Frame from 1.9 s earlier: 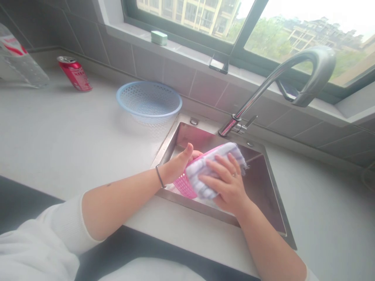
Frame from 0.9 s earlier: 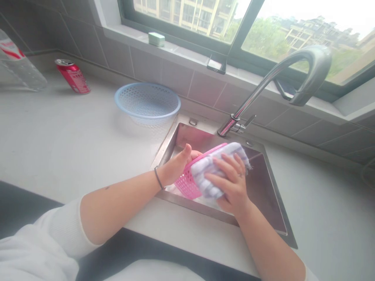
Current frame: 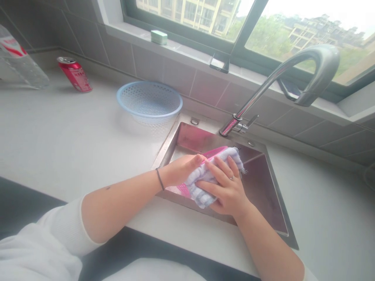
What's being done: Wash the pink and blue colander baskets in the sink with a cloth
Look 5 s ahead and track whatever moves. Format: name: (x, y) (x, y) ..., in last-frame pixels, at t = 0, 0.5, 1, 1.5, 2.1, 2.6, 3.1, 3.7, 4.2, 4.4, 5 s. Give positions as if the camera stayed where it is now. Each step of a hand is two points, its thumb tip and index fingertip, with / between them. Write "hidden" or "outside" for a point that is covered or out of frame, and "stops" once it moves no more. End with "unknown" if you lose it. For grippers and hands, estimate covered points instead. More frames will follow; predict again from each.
pink colander basket: (196, 172) (197, 177) (199, 174) (199, 176) (200, 176) (198, 172) (197, 170) (202, 174) (201, 165) (206, 172) (207, 167)
purple and white striped cloth: (213, 175) (221, 170) (228, 164) (226, 168) (228, 167) (222, 175) (217, 176) (230, 170) (215, 179) (235, 161) (241, 159)
left hand: (201, 152)/(209, 172) (202, 176)/(209, 159) (207, 160)/(215, 159) (209, 157)/(210, 167) (208, 160)/(210, 163) (207, 155)/(211, 163) (206, 166)/(209, 163) (203, 157)/(207, 164) (203, 155)/(200, 163) (205, 158)/(202, 165) (206, 173)/(211, 153)
right hand: (203, 193)/(196, 184) (217, 185)/(211, 173) (224, 173)/(224, 159) (221, 180)/(217, 168) (221, 182)/(216, 170) (215, 189)/(209, 176) (211, 192)/(205, 181) (223, 184)/(220, 169) (208, 194)/(202, 183) (227, 176)/(225, 161) (239, 160)/(237, 150)

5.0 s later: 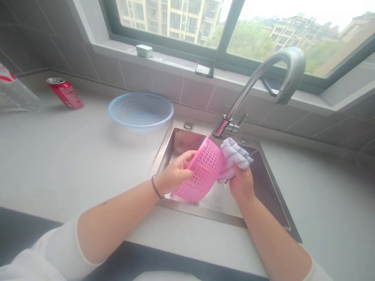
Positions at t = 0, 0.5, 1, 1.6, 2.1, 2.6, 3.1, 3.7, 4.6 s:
pink colander basket: (201, 170) (203, 170) (205, 177) (204, 172) (203, 178) (205, 172) (209, 173) (203, 172) (206, 177)
purple and white striped cloth: (234, 158) (233, 162) (223, 165) (214, 177) (216, 177) (215, 170) (231, 158) (231, 164) (223, 168)
left hand: (201, 177)/(205, 156) (201, 164)/(206, 154) (202, 160)/(212, 158) (194, 156)/(208, 161) (199, 155)/(216, 163) (200, 163)/(205, 163) (205, 173)/(205, 167) (204, 175)/(205, 149) (200, 159)/(209, 159)
right hand: (233, 160)/(231, 150) (234, 161)/(230, 150) (221, 173)/(217, 160) (210, 192)/(204, 178) (210, 191)/(206, 176) (209, 183)/(205, 169) (231, 161)/(225, 150) (244, 154)/(234, 149) (215, 183)/(210, 173)

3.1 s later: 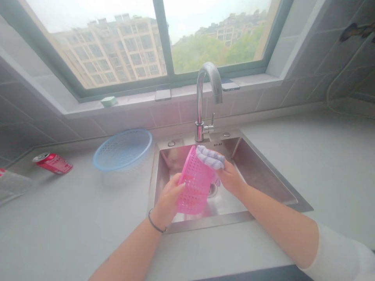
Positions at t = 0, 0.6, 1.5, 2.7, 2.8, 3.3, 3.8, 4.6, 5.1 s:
pink colander basket: (195, 181) (189, 183) (194, 186) (186, 172) (186, 173) (191, 183) (191, 182) (191, 185) (184, 175)
purple and white striped cloth: (210, 158) (217, 162) (205, 171) (195, 189) (198, 189) (201, 172) (219, 156) (200, 172) (203, 176)
left hand: (189, 184)/(190, 177) (187, 187)/(185, 161) (181, 173)/(192, 169) (171, 167)/(194, 167) (172, 167)/(194, 168) (174, 170)/(193, 167) (176, 168)/(196, 167) (171, 167)/(192, 166) (173, 172)/(183, 161)
right hand: (210, 162)/(203, 153) (222, 150)/(214, 148) (204, 189)/(195, 181) (198, 202)/(190, 199) (198, 204)/(188, 204) (203, 181)/(196, 175) (222, 151)/(219, 145) (197, 193)/(190, 189) (202, 186)/(194, 180)

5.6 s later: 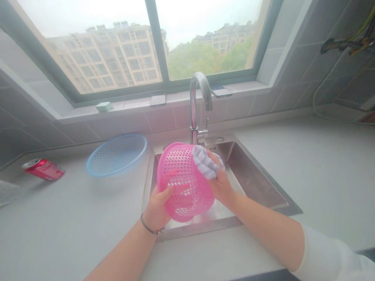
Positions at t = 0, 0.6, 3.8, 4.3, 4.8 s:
pink colander basket: (185, 182) (182, 181) (191, 172) (195, 182) (189, 169)
purple and white striped cloth: (206, 162) (203, 163) (241, 145) (214, 160) (210, 169)
left hand: (174, 184)/(179, 171) (172, 184)/(173, 168) (158, 172)/(169, 166) (182, 179)/(172, 167) (182, 180)/(168, 160)
right hand: (202, 170)/(197, 157) (200, 174)/(192, 161) (251, 142)/(236, 137) (219, 150)/(211, 152) unknown

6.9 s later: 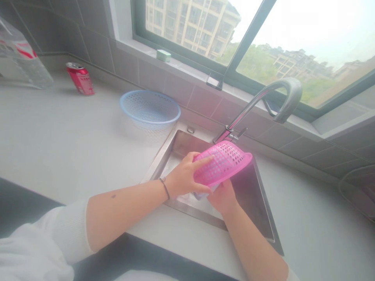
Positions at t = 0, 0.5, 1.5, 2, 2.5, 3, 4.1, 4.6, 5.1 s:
purple and white striped cloth: (209, 186) (223, 181) (211, 187) (215, 185) (220, 186) (219, 185) (216, 185) (217, 185) (221, 179)
left hand: (211, 194)/(214, 158) (207, 197)/(210, 155) (211, 192)/(208, 148) (209, 192)/(212, 155) (208, 196)/(217, 165) (210, 200)/(217, 166) (198, 182)/(211, 157) (200, 183)/(215, 171) (201, 176)/(207, 176)
right hand: (220, 165)/(207, 157) (249, 163)/(225, 153) (227, 163)/(207, 157) (226, 165)/(209, 157) (238, 162)/(218, 155) (233, 164)/(215, 157) (236, 163)/(213, 155) (237, 163)/(215, 156) (240, 165)/(217, 158)

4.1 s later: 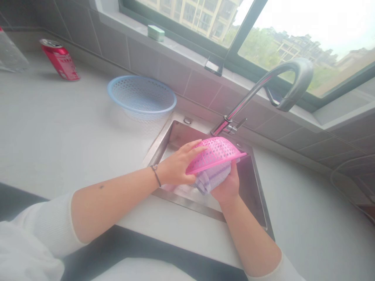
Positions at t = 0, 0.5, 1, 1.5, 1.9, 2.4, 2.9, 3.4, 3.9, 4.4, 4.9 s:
pink colander basket: (215, 156) (217, 157) (219, 159) (220, 159) (220, 159) (221, 157) (222, 156) (223, 156) (222, 155) (224, 159) (218, 158)
purple and white striped cloth: (213, 177) (214, 177) (218, 171) (217, 170) (218, 172) (220, 172) (221, 171) (222, 171) (223, 174) (223, 177) (216, 163)
left hand: (193, 174)/(208, 148) (196, 175)/(212, 163) (197, 168)/(203, 168) (196, 165)/(197, 169) (198, 169)/(202, 171) (198, 170)/(197, 175) (196, 171)/(200, 177) (199, 185)/(216, 175) (197, 180)/(221, 169) (199, 179)/(217, 161) (207, 190)/(217, 156)
right hand: (234, 155)/(211, 147) (234, 155)/(212, 147) (238, 157)/(214, 150) (241, 157)/(218, 150) (240, 157)/(216, 149) (241, 157)/(218, 149) (242, 156)/(218, 149) (243, 157)/(219, 149) (245, 157)/(223, 148) (250, 155)/(225, 144) (225, 154)/(210, 144)

